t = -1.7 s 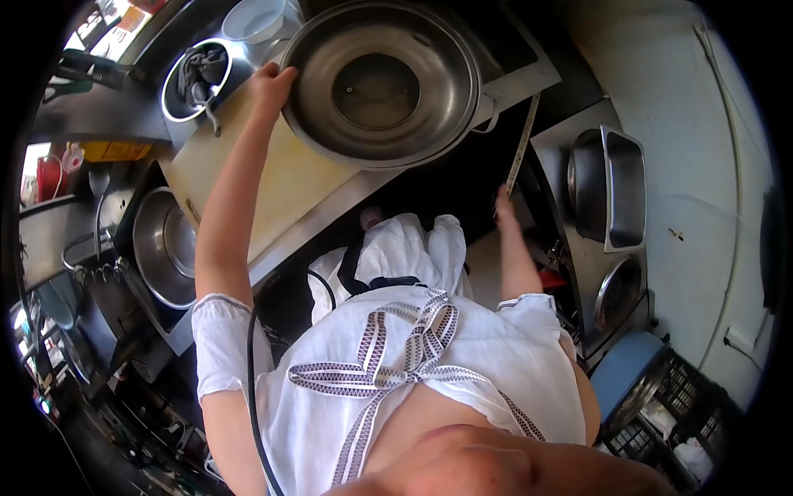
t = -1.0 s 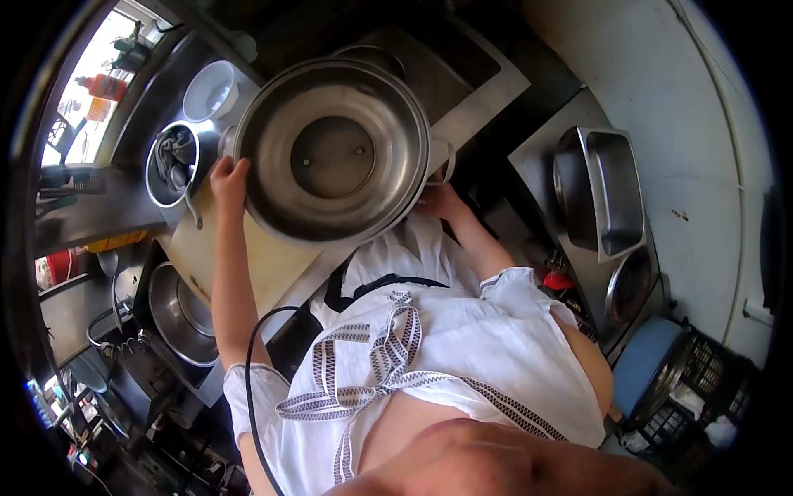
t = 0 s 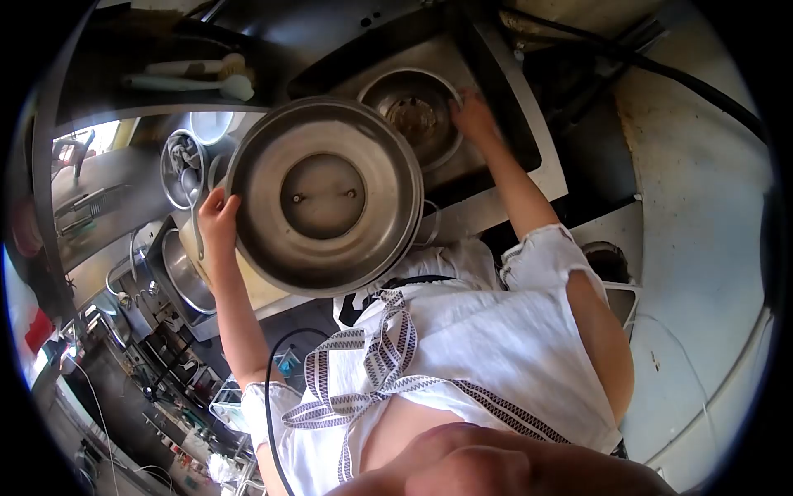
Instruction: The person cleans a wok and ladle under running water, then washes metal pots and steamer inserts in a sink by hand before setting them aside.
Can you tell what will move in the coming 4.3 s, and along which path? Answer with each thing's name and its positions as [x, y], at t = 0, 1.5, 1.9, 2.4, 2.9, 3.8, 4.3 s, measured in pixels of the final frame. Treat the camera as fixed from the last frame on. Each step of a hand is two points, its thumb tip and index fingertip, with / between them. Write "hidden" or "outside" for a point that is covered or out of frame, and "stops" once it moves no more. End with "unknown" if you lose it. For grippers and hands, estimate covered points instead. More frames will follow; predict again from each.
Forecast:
large steel steamer pot with two handles: [328, 201] [405, 117] [408, 124] [406, 120] [407, 122] [407, 122] [409, 116]
domed steel lid with glass center: [323, 196] [405, 110] [404, 119] [401, 113] [295, 160] [239, 217] [236, 214]
left hand: [234, 198]/[233, 188] [354, 158]/[349, 165] [351, 155]/[353, 170] [341, 156]/[351, 170] [263, 233]/[259, 231] [262, 282]/[290, 263] [330, 189]/[343, 186]
right hand: [450, 103]/[461, 101] [474, 73]/[482, 65] [476, 82]/[486, 74] [472, 72]/[478, 61] [428, 1]/outside [395, 18]/[398, 10] [445, 52]/[451, 45]

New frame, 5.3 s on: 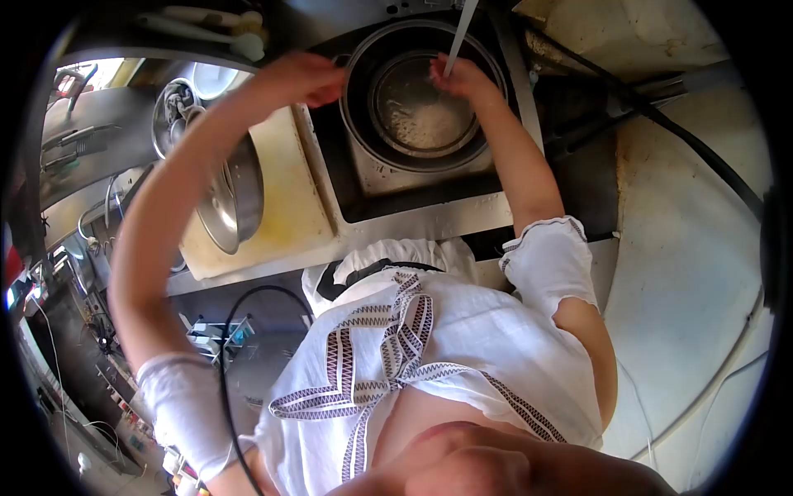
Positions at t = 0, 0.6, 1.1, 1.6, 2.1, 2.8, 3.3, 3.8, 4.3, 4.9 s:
left hand: [344, 73]/[340, 85] [449, 43]/[466, 43] [365, 77]/[374, 85] [340, 99]/[338, 96] [342, 98]/[339, 96] [337, 81]/[339, 83] [315, 90]/[328, 97] [307, 96]/[315, 96] [339, 111]/[342, 109] [341, 116]/[343, 113]
right hand: [437, 56]/[430, 62] [446, 55]/[445, 46] [381, 53]/[371, 39] [374, 95]/[353, 67] [365, 99]/[349, 87] [399, 66]/[387, 69] [439, 55]/[427, 57] [448, 65]/[441, 67] [356, 95]/[356, 93] [426, 84]/[422, 89]

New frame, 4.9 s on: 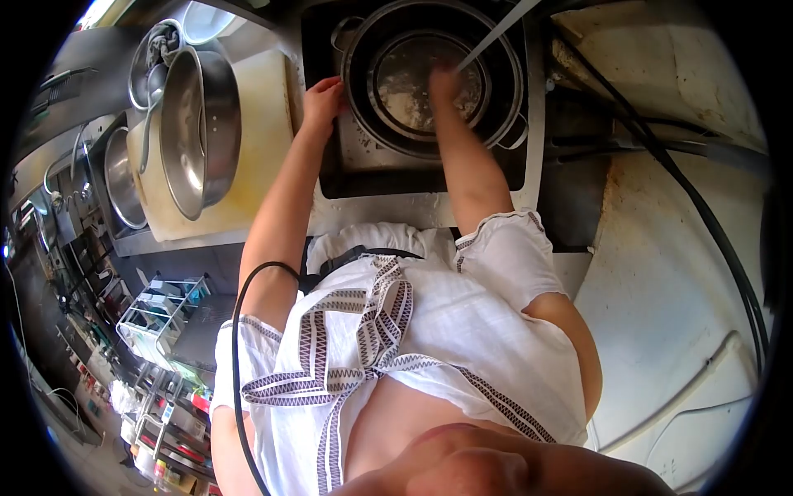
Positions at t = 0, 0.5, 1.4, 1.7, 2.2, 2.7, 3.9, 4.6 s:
large steel steamer pot with two handles: [432, 79] [433, 77] [430, 77] [433, 78] [431, 78] [432, 79] [426, 101] [413, 119]
left hand: [341, 83]/[343, 80] [345, 85]/[345, 80] [350, 89]/[347, 90] [352, 98]/[347, 103] [368, 119]/[363, 130] [364, 120]/[365, 129] [390, 114]/[393, 122] [408, 122]/[413, 132]
right hand: [437, 66]/[430, 69] [427, 76]/[425, 82] outside/[481, 2] outside outside [498, 58]/[511, 45] [396, 206]/[378, 212] [361, 242]/[349, 249]

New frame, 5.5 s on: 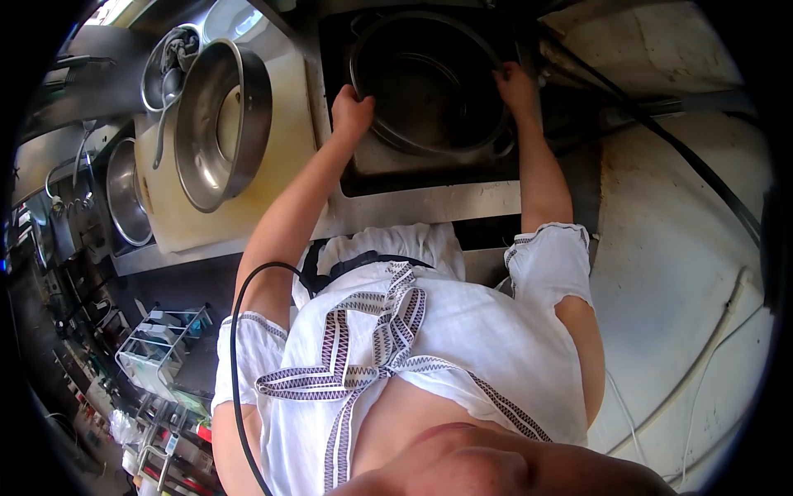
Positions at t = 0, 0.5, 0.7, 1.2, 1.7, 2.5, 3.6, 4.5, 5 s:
domed steel lid with glass center: [222, 124] [222, 124] [222, 124] [222, 124] [222, 124] [223, 122] [360, 30] outside outside
left hand: [371, 99]/[358, 100] [390, 109]/[384, 112] [392, 115]/[386, 124] [388, 133]/[385, 140] [243, 210]/[253, 202] [188, 209]/[224, 196] [251, 118]/[239, 95] [219, 242]/[227, 234] [206, 280]/[212, 275]
right hand: [495, 72]/[505, 65] [511, 32]/[522, 16] [496, 8]/outside [437, 16]/outside [437, 24]/outside [402, 115]/[403, 108] [417, 112]/[402, 108] outside/[378, 4] [174, 122]/[183, 126]

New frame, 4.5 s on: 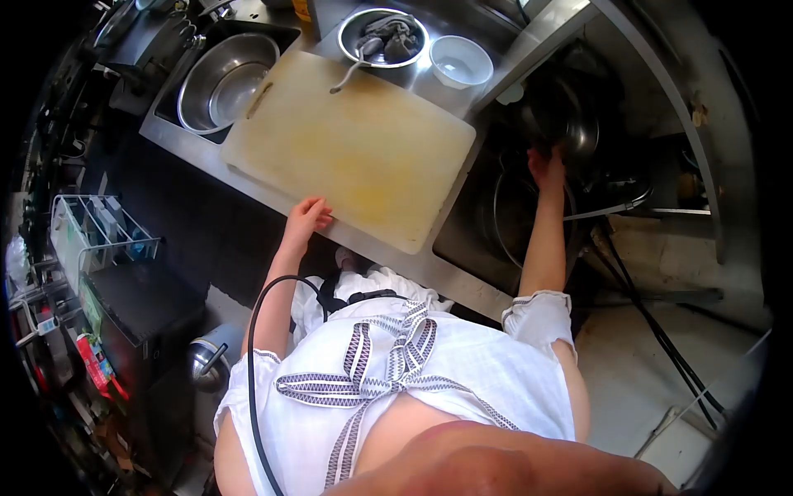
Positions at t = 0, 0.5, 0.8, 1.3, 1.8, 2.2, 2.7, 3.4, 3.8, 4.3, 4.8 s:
gray long-handled scrub brush: [354, 66] [354, 66] [359, 57] [374, 67] [418, 92] [345, 56] [404, 51] hidden hidden hidden hidden
left hand: [322, 200]/[326, 201] [255, 219]/[262, 220] [236, 234]/[244, 234] [264, 174]/[272, 177] [248, 137]/[254, 140] [205, 133]/[211, 136] [245, 128]/[248, 134] [355, 125]/[353, 132] [347, 115]/[346, 122] [338, 104]/[338, 112] [246, 129]/[251, 134]
right hand: [553, 145]/[540, 145] [373, 80]/[364, 88] [370, 49]/[362, 53] [376, 85]/[377, 83] [437, 130]/[437, 110] [376, 60]/[361, 59] [413, 49]/[418, 49] [580, 79]/[591, 76] [571, 55]/[578, 54] [567, 61]/[584, 57] [397, 107]/[396, 108]

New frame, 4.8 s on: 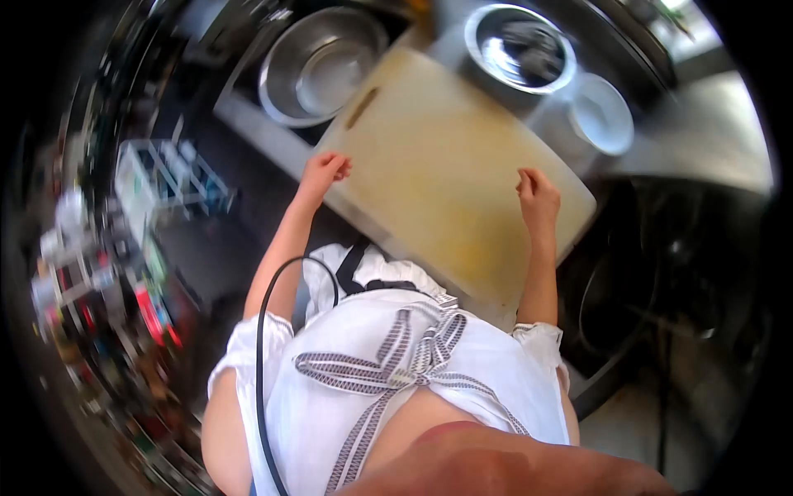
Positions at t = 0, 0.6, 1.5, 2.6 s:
left hand: [342, 156]/[349, 162] [250, 247]/[254, 254] [350, 385]/[352, 386] [310, 442]/[312, 440]
right hand: [524, 174]/[523, 172] [320, 203]/[321, 198] [226, 351]/[227, 350] [259, 419]/[261, 415]

